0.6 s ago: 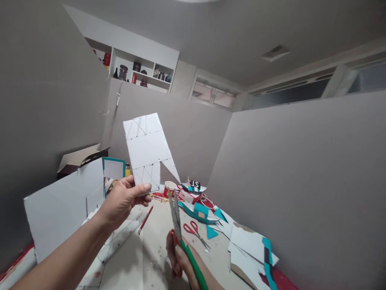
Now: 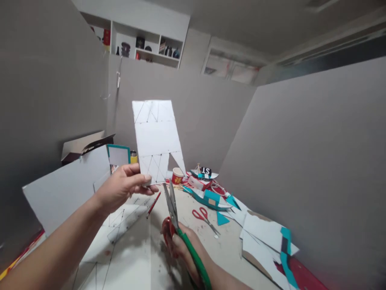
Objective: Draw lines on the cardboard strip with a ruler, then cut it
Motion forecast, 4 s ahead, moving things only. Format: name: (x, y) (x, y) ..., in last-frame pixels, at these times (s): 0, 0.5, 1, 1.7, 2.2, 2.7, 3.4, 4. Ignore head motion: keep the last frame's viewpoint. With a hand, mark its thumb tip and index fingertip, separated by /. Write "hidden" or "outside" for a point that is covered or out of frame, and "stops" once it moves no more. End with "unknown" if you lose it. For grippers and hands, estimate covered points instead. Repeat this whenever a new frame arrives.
white cardboard strip with drawn lines: (157, 140) (154, 129) (157, 128) (154, 133) (157, 138) (158, 142) (159, 140) (161, 144)
large scissors with green and red handles: (176, 227) (179, 236) (179, 237) (176, 232) (174, 230) stops
right hand: (172, 235)/(164, 238) (173, 240)/(167, 245) (173, 244)/(165, 244) (169, 244)/(161, 240) (169, 239)/(161, 238) stops

